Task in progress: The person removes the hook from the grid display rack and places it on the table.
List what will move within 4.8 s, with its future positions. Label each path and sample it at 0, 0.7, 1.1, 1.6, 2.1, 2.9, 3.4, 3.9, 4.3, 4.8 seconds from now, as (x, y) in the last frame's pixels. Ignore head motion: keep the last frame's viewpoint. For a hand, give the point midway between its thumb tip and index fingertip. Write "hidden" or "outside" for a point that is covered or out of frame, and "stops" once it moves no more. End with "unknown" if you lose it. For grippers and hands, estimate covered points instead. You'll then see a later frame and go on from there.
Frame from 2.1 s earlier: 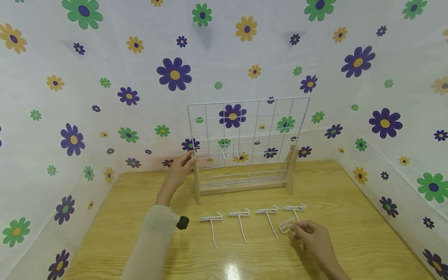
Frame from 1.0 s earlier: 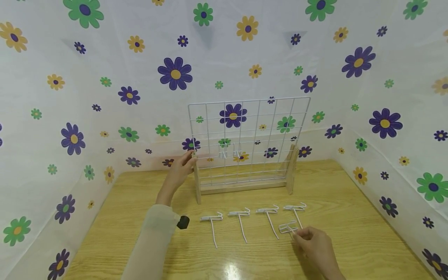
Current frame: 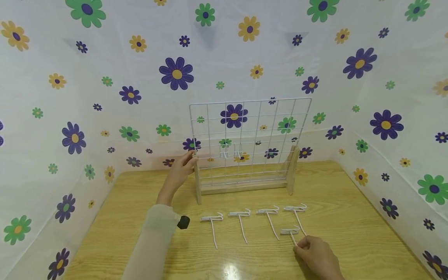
right hand: (295, 246) (295, 245) (295, 246) (293, 237) (287, 216) (260, 177) (247, 164) (239, 158) (238, 155) (243, 150)

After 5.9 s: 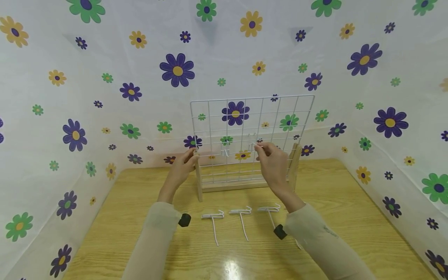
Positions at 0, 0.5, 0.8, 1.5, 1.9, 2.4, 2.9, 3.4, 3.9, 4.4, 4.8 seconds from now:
short white wire hook: (252, 144) (257, 147) (260, 152) (267, 170) (271, 178) (269, 192) (268, 202) (265, 211) (262, 218) (261, 225) (260, 227)
right hand: (256, 145) (261, 147) (264, 152) (269, 171) (272, 180) (271, 194) (270, 203) (268, 213) (266, 220) (263, 225) (263, 227)

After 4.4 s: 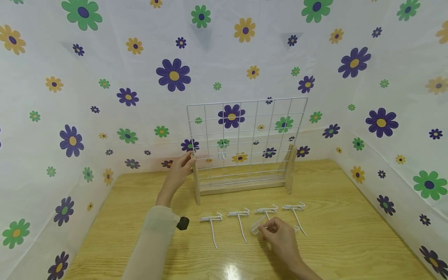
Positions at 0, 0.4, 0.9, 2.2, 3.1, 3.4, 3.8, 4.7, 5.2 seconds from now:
short white wire hook: (258, 226) (257, 228) (257, 229) (260, 232) stops
right hand: (261, 226) (260, 228) (260, 230) (262, 244) (261, 245) (262, 245) (262, 244) (259, 204) (248, 180)

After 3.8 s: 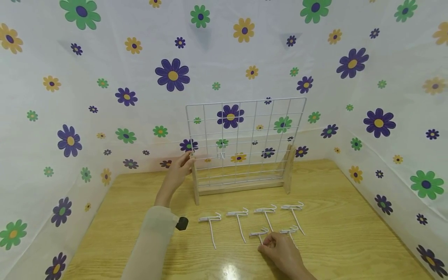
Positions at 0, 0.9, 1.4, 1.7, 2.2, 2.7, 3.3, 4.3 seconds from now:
short white wire hook: (221, 155) (221, 155) (221, 155) (221, 155) (221, 155) (221, 155) (221, 153) (227, 146)
right hand: (261, 244) (258, 204) (247, 180) (239, 171) (228, 162) (223, 159) (223, 155) (231, 147)

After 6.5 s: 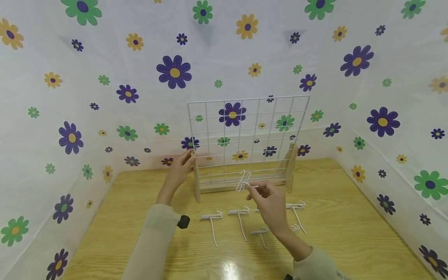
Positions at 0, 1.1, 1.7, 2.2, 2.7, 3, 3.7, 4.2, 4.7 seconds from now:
short white wire hook: (244, 181) (235, 213) (230, 227) (230, 231) (229, 233) (229, 235) (230, 236) (231, 237) (231, 240)
right hand: (248, 185) (238, 215) (233, 227) (231, 230) (232, 232) (232, 233) (236, 246) (235, 252) (233, 251)

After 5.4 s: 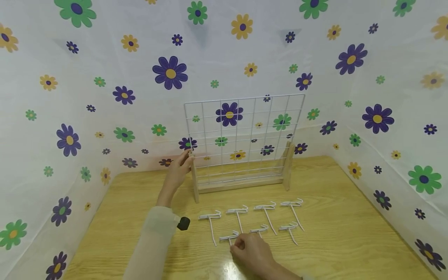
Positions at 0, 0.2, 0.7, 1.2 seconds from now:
left hand: (194, 151) (195, 151) (193, 157) (202, 167)
right hand: (233, 247) (235, 243) (243, 211) (251, 183)

